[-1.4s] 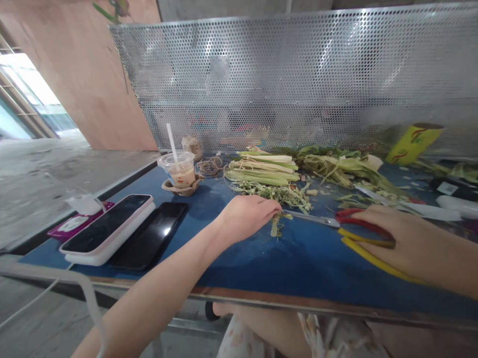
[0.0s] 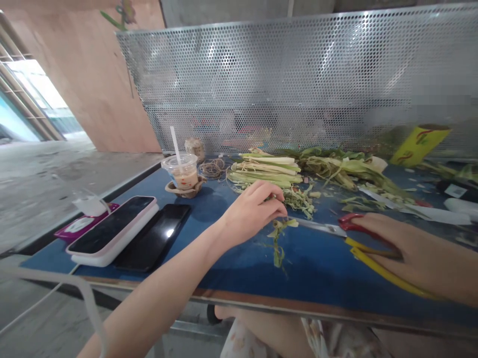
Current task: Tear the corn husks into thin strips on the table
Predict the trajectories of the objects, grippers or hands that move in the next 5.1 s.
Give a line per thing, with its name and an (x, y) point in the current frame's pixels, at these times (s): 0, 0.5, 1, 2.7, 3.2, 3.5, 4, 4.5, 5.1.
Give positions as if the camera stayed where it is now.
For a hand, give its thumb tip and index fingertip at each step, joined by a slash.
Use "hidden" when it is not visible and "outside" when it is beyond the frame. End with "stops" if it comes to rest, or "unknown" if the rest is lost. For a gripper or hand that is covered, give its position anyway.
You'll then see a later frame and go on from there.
red and yellow scissors: (347, 234) (350, 234) (332, 236) (333, 244) (320, 229) (312, 221) (300, 207) (272, 205) (299, 189)
small shredded corn husk piece: (280, 231) (281, 228) (276, 233) (269, 225) (253, 239) (252, 236) (251, 231) (259, 228) (280, 213)
left hand: (284, 211)/(283, 215) (286, 214)/(286, 217) (285, 217)/(286, 220) (283, 209)/(285, 216) (322, 199)/(324, 201) (377, 194)/(368, 165) (242, 229)/(247, 219) (256, 224)/(261, 208) (285, 225)/(281, 210)
right hand: (354, 249)/(341, 227) (355, 247)/(339, 225) (337, 248)/(323, 227) (338, 253)/(322, 241) unknown

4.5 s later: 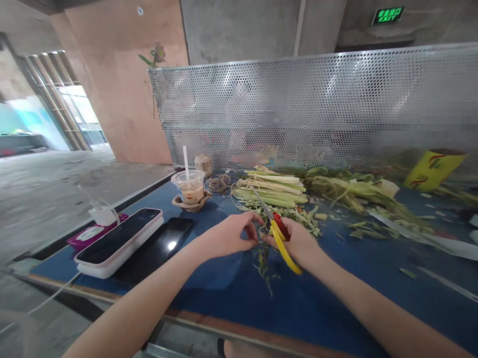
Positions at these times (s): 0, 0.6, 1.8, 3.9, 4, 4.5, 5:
red and yellow scissors: (276, 226) (304, 211) (304, 219) (365, 191) (344, 194) (317, 209) (324, 205)
small shredded corn husk piece: (262, 249) (284, 235) (264, 198) (320, 185) (306, 195) (293, 213) (294, 215)
left hand: (258, 244)/(265, 227) (288, 248)/(285, 231) (265, 201)/(262, 201) (329, 186)/(327, 185) (312, 195)/(308, 192) (292, 209)/(289, 212) (291, 209)/(290, 211)
right hand: (262, 242)/(276, 234) (288, 224)/(297, 224) (297, 234)/(298, 222) (347, 187)/(341, 206) (327, 195)/(330, 208) (297, 225)/(309, 220) (301, 217)/(313, 214)

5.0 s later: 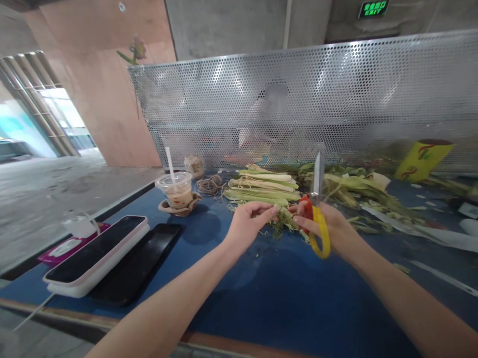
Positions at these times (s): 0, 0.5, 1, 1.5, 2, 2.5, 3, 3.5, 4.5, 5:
red and yellow scissors: (314, 204) (328, 199) (345, 190) (341, 191) (336, 195) (319, 206) (315, 209) (307, 219) (303, 220) (302, 222)
small shredded corn husk piece: (284, 216) (297, 217) (301, 213) (297, 213) (296, 216) (288, 223) (278, 205) (265, 197) stops
left hand: (281, 210)/(280, 212) (297, 232)/(295, 227) (283, 225)/(301, 224) (287, 220)/(296, 226) (294, 240)/(295, 247) (295, 232)/(292, 218) (273, 207)/(270, 204) (268, 203)/(259, 194) (270, 204)/(259, 194) (269, 205)/(268, 200)
right hand: (291, 218)/(303, 214) (297, 214)/(309, 208) (314, 199)/(325, 195) (310, 203)/(320, 200) (304, 210)/(316, 205) (292, 226)/(303, 220) (300, 219)/(310, 218) (298, 228)/(304, 217) (292, 227)/(307, 225) (294, 229)/(307, 229)

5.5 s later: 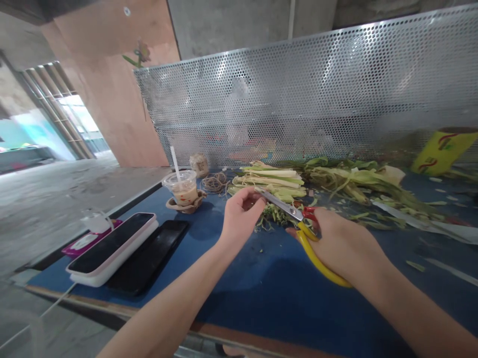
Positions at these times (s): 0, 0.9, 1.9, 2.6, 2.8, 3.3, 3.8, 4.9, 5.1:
left hand: (266, 201)/(267, 196) (263, 195)/(264, 198) (272, 199)/(262, 192) (265, 197)/(260, 191) (266, 198)/(260, 190) (269, 199)/(262, 191) (268, 200)/(269, 202) (264, 200)/(266, 206) (264, 200)/(265, 206)
right hand: (292, 226)/(309, 224) (297, 224)/(312, 215) (293, 223)/(308, 221) (296, 226)/(311, 220) (297, 225)/(312, 222) (292, 226)/(310, 226) (289, 229)/(310, 231) stops

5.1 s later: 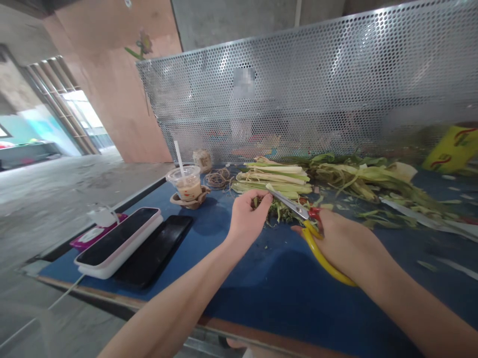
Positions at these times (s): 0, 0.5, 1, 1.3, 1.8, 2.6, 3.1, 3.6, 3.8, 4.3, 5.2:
small shredded corn husk piece: (270, 192) (272, 193) (272, 194) (272, 194) (278, 197) (251, 176) (261, 181) (258, 179) stops
left hand: (269, 196)/(270, 202) (270, 198)/(274, 202) (271, 198)/(276, 200) (271, 198)/(276, 199) (274, 191)/(273, 194) (249, 181)/(244, 178) (263, 186)/(256, 182) (260, 183)/(255, 180) stops

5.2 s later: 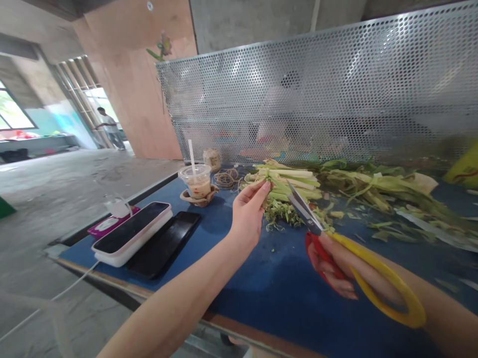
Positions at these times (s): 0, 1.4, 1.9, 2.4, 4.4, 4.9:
red and yellow scissors: (323, 231) (321, 233) (323, 232) (325, 230) (359, 207) (353, 217)
small shredded corn husk piece: (269, 180) (272, 181) (274, 182) (272, 187) (311, 173) hidden
left hand: (269, 183)/(267, 182) (273, 186)/(270, 184) (273, 186)/(269, 184) (277, 191)/(267, 183) (322, 175)/(313, 175) (284, 197)/(277, 197)
right hand: (315, 233)/(321, 267) (315, 237)/(319, 269) (315, 233)/(326, 273) (315, 231)/(327, 269) (347, 209)/(359, 221) (341, 219)/(365, 232)

